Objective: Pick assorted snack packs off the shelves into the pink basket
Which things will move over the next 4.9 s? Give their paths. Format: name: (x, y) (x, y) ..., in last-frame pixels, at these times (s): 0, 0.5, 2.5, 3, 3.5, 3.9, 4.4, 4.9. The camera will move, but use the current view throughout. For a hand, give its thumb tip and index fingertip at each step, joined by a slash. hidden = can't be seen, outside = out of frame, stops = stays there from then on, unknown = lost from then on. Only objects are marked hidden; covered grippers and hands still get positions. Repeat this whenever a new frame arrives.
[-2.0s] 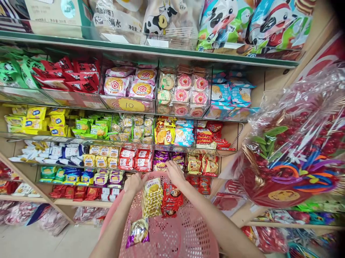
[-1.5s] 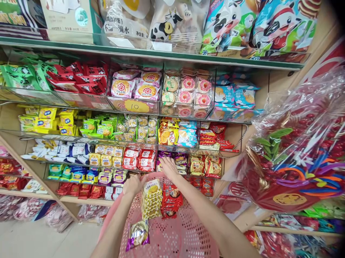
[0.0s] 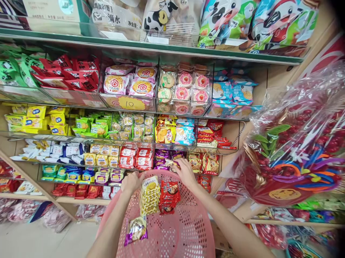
purple and cream snack pack: (173, 165) (152, 226) (138, 234) (136, 236) (132, 238) (132, 237) (134, 235) (136, 232)
purple and cream snack pack: hidden hidden hidden hidden hidden hidden (171, 160) (168, 188)
left hand: (147, 172)/(139, 178) (147, 172)/(141, 177) (148, 174)/(141, 179) (146, 175)/(140, 181) (140, 176)/(134, 183) (140, 176)/(134, 182) (142, 174)/(136, 180) (146, 173)/(138, 178)
right hand: (176, 165)/(174, 162) (155, 219)/(156, 218) (143, 230)/(145, 225) (164, 179)/(162, 176) (165, 161)/(162, 160) (168, 161)/(164, 163) (171, 157)/(168, 157) (178, 181)/(174, 179)

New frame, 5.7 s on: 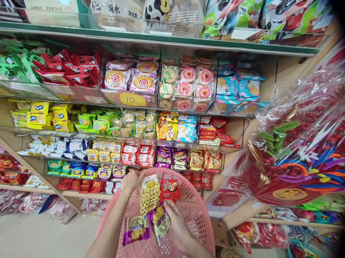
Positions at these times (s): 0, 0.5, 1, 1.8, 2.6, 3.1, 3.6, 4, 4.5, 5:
purple and cream snack pack: (160, 221) (150, 231) (155, 228) (167, 220) (160, 210) (139, 221) (136, 222) (134, 222) (130, 224) (137, 222)
right hand: (165, 203)/(163, 207) (154, 227)/(153, 215) (158, 225)/(161, 214) (167, 208)/(164, 208) (164, 205)/(160, 205) (138, 224)/(138, 214) unknown

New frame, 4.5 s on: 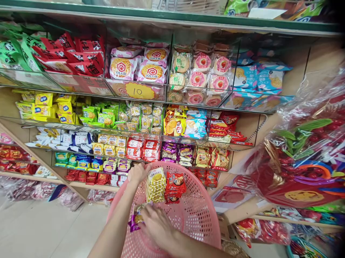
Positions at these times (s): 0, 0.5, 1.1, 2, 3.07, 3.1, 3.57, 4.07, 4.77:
purple and cream snack pack: hidden hidden hidden (174, 153) (172, 167) (172, 167) (160, 188) (152, 211) (146, 215)
right hand: (140, 226)/(139, 216) outside/(132, 241) (149, 206)/(149, 205) (171, 154)/(170, 150) (176, 168)/(174, 166) (176, 168)/(174, 166) (162, 192)/(163, 183) (155, 204)/(152, 203) (149, 213)/(149, 209)

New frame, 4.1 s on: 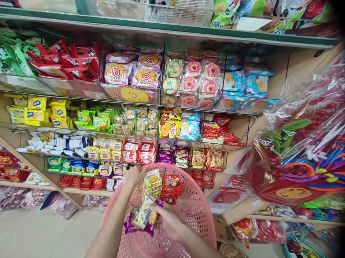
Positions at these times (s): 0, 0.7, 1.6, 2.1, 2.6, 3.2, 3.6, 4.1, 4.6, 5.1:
purple and cream snack pack: (148, 214) (142, 219) (135, 220) (133, 221) (132, 221) (132, 221) (132, 221) (132, 223) (129, 224) (127, 225)
left hand: (147, 167)/(140, 172) (147, 167)/(140, 172) (146, 167)/(139, 172) (145, 168)/(138, 172) (146, 166)/(139, 172) (147, 167)/(141, 171) (148, 166)/(141, 171) (146, 168)/(140, 173) (143, 170)/(138, 175) (140, 169)/(135, 175)
right hand: (151, 207)/(148, 206) (145, 217)/(146, 212) (138, 217)/(143, 208) (147, 204)/(148, 211) (140, 205)/(140, 207) (143, 208)/(142, 214) (144, 207)/(143, 214) (162, 174)/(161, 176) (165, 163)/(162, 153) (167, 155)/(165, 149)

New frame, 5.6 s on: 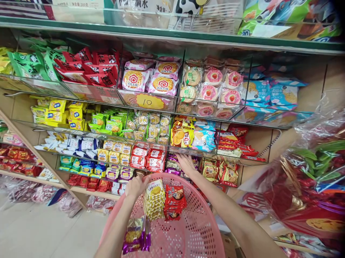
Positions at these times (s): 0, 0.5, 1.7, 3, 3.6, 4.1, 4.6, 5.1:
pink plastic basket: (163, 227) (164, 227) (167, 235) stops
purple and cream snack pack: hidden (180, 163) (165, 212) (157, 232) (146, 231) (140, 234) (139, 236) (138, 239)
right hand: (178, 161)/(175, 154) (178, 161)/(175, 155) (171, 217)/(169, 208) (164, 226)/(161, 220) (149, 227)/(150, 223) (142, 230)/(146, 216) (144, 232)/(150, 214) (143, 241)/(139, 213)

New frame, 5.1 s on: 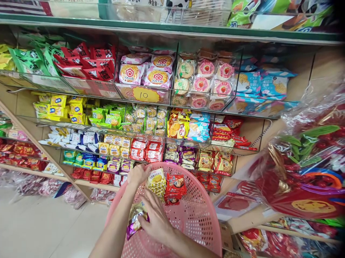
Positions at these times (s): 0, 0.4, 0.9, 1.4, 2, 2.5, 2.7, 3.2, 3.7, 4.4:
right hand: (142, 220)/(138, 197) (133, 236)/(132, 207) (131, 236)/(134, 204) (131, 235)/(132, 201) (132, 232)/(131, 200) (127, 234)/(131, 198) (129, 229)/(131, 197) (133, 233)/(132, 197) (135, 235)/(131, 198) outside/(130, 253)

